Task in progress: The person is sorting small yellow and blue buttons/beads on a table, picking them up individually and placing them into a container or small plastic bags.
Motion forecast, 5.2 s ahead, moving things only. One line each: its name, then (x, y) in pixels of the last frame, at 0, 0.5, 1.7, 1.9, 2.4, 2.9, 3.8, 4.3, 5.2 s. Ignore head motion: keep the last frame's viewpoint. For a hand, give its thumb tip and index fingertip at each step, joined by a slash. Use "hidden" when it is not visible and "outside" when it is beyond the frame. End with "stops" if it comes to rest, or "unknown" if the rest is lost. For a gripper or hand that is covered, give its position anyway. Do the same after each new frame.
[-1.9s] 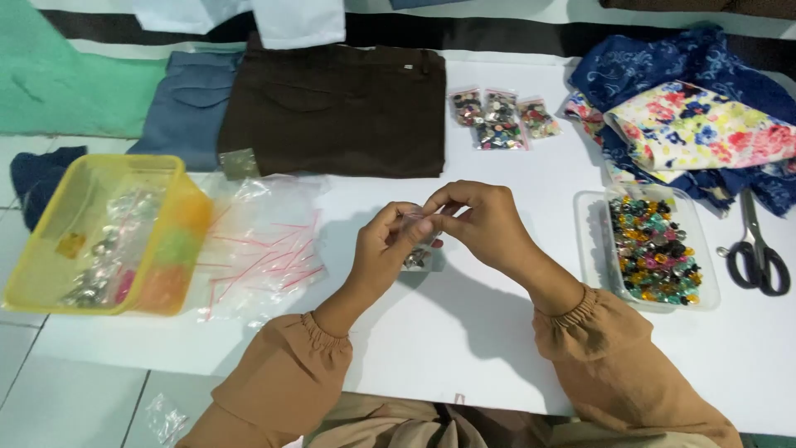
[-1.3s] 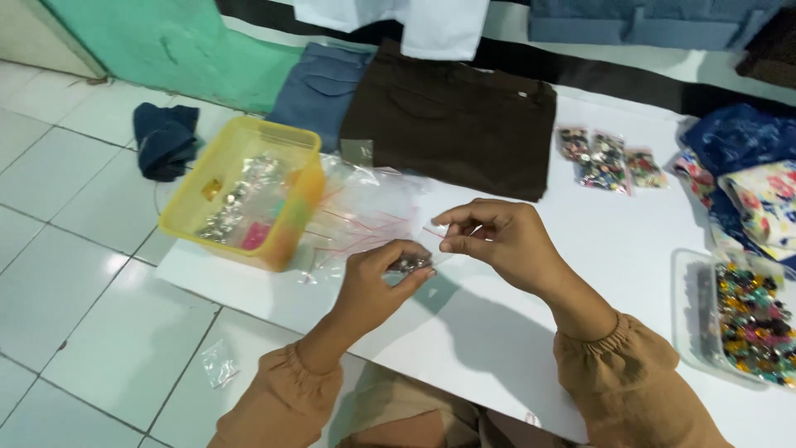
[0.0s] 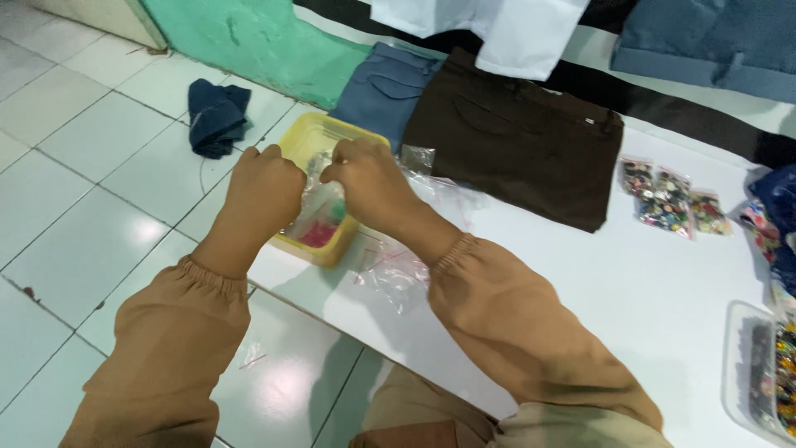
yellow button: hidden hidden hidden hidden (794, 349) (633, 298) stops
yellow button: hidden hidden hidden hidden hidden (678, 311) (700, 315) stops
left hand: (285, 192)/(285, 197) (520, 239)/(518, 243) (795, 365)/(791, 367) outside (786, 355)/outside (627, 304)/(635, 296) (792, 361)/outside (795, 345)/(793, 353) (790, 348)/(795, 346)
right hand: (344, 180)/(330, 184) (573, 281)/(558, 271) outside outside outside (665, 313)/(668, 303) outside outside outside

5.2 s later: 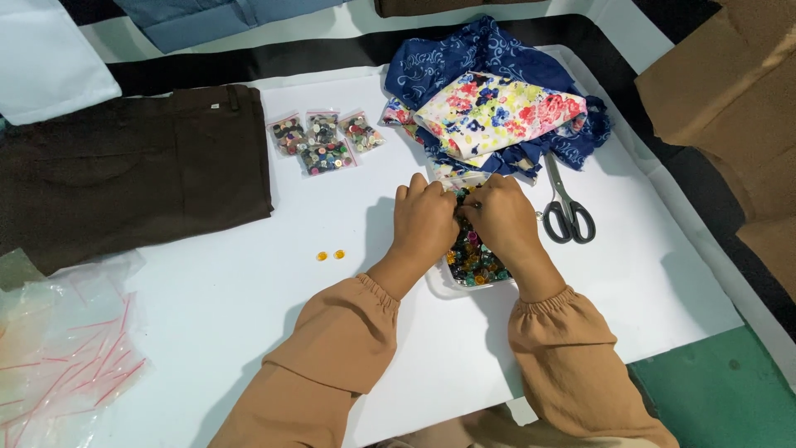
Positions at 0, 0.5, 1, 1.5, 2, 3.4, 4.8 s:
yellow button: hidden hidden (357, 251) (318, 272) hidden (321, 256) (321, 256)
yellow button: hidden hidden (388, 234) (342, 266) (331, 260) (341, 253) (341, 253)
left hand: (446, 215)/(448, 210) (451, 209)/(454, 203) (355, 258)/(353, 249) (315, 281)/(313, 271) (327, 267)/(323, 254) (464, 259)/(462, 251) (312, 271)/(313, 277)
right hand: (471, 209)/(470, 203) (466, 209)/(471, 204) (393, 232)/(388, 228) (349, 268)/(341, 259) (342, 260)/(334, 246) (478, 272)/(481, 260) (352, 268)/(347, 257)

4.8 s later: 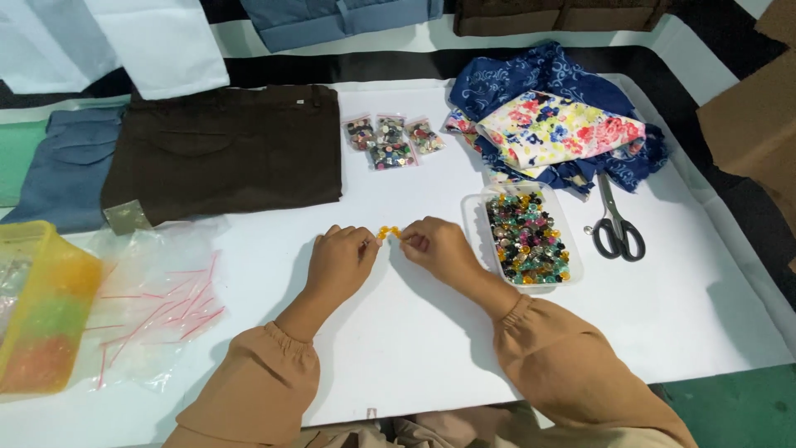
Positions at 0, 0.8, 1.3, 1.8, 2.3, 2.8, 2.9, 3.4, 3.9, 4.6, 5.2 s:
yellow button: hidden hidden hidden hidden hidden hidden hidden (427, 245) (402, 250) stops
left hand: (372, 245)/(371, 251) (390, 242)/(379, 254) (491, 253)/(490, 249) (495, 252)/(493, 248) (493, 255)/(491, 252) (504, 251)/(503, 248) (506, 240)/(506, 239) (389, 259)/(390, 247) (383, 263)/(381, 254) (192, 241)/(180, 224) (121, 305)/(105, 271)
right hand: (407, 248)/(404, 238) (416, 242)/(408, 232) (514, 254)/(508, 244) (507, 261)/(507, 252) (514, 254)/(518, 245) (524, 239)/(533, 233) (526, 240)/(534, 234) (434, 251)/(425, 242) (410, 254)/(404, 245) (253, 281)/(243, 281) (137, 289)/(125, 287)

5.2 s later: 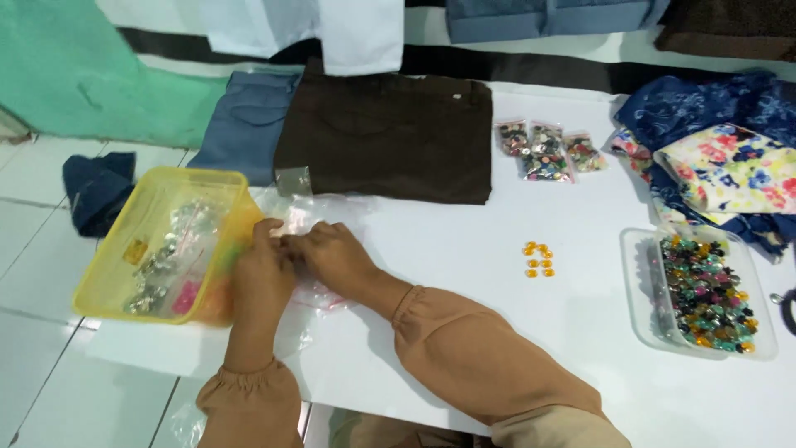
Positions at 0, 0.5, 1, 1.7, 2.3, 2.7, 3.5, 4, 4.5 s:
small clear zip bag: (291, 231) (317, 235) (504, 211) (524, 216) (524, 226) (532, 234) (514, 216) stops
yellow button: (531, 245) (531, 245) (531, 245) (531, 245) (531, 245) (531, 245) (531, 245) (531, 245) (542, 213)
left hand: (282, 261)/(276, 226) (311, 231)/(313, 222) (507, 210)/(509, 198) (521, 214)/(516, 216) (512, 219)/(514, 228) (533, 250)/(543, 209) (522, 230)/(513, 194) stops
right hand: (300, 249)/(290, 245) (338, 226)/(328, 220) (522, 210)/(515, 200) (538, 211)/(538, 199) (531, 221)/(523, 219) (538, 240)/(530, 226) (546, 239)/(537, 229) (540, 242)/(529, 229) (544, 221)/(541, 205)

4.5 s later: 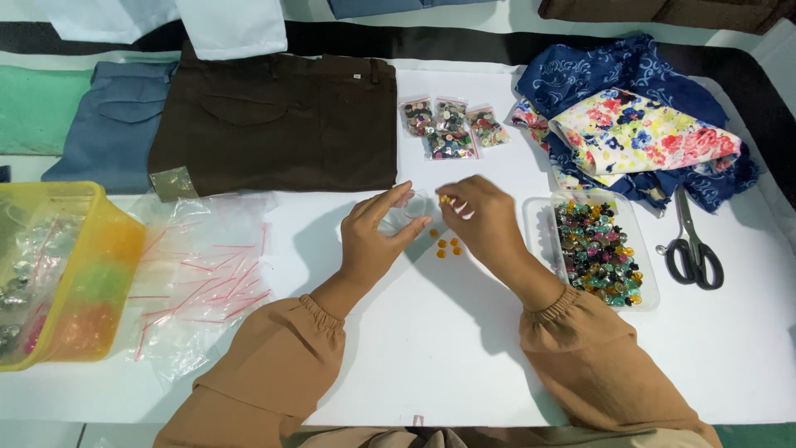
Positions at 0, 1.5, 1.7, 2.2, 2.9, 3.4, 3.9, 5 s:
small clear zip bag: (417, 207) (394, 199) (390, 193) (397, 196) (407, 210) (406, 209) (407, 203) (405, 202)
left hand: (425, 220)/(409, 183) (411, 206)/(389, 175) (409, 198)/(384, 169) (412, 203)/(392, 176) (425, 221)/(408, 187) (424, 220)/(408, 185) (424, 215)/(407, 179) (421, 213)/(401, 177)
right hand: (447, 207)/(440, 191) (435, 230)/(426, 225) (436, 238)/(426, 233) (437, 205)/(429, 194) (457, 245)/(449, 238) (455, 239)/(447, 234) (452, 236)/(441, 229) (458, 250)/(451, 246)

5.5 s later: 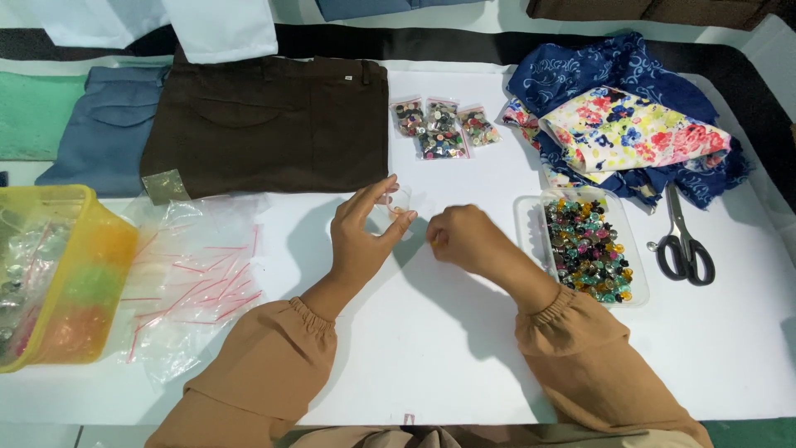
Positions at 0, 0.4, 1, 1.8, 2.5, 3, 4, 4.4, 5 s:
small clear zip bag: (398, 204) (414, 211) (419, 205) (415, 206) (334, 237) (153, 346) (61, 244) (41, 252) hidden
left hand: (413, 214)/(394, 177) (429, 228)/(409, 190) (427, 228)/(399, 172) (425, 225)/(422, 216) (327, 250)/(325, 248) (115, 348)/(96, 343) (43, 252)/(34, 238) outside/(9, 212) (423, 256)/(433, 239)
right hand: (439, 244)/(431, 240) (419, 209)/(417, 185) (423, 205)/(425, 197) (426, 196)/(426, 179) (334, 266)/(334, 255) (183, 353)/(187, 340) (91, 241)/(100, 233) (45, 222)/(57, 215) (479, 233)/(471, 226)

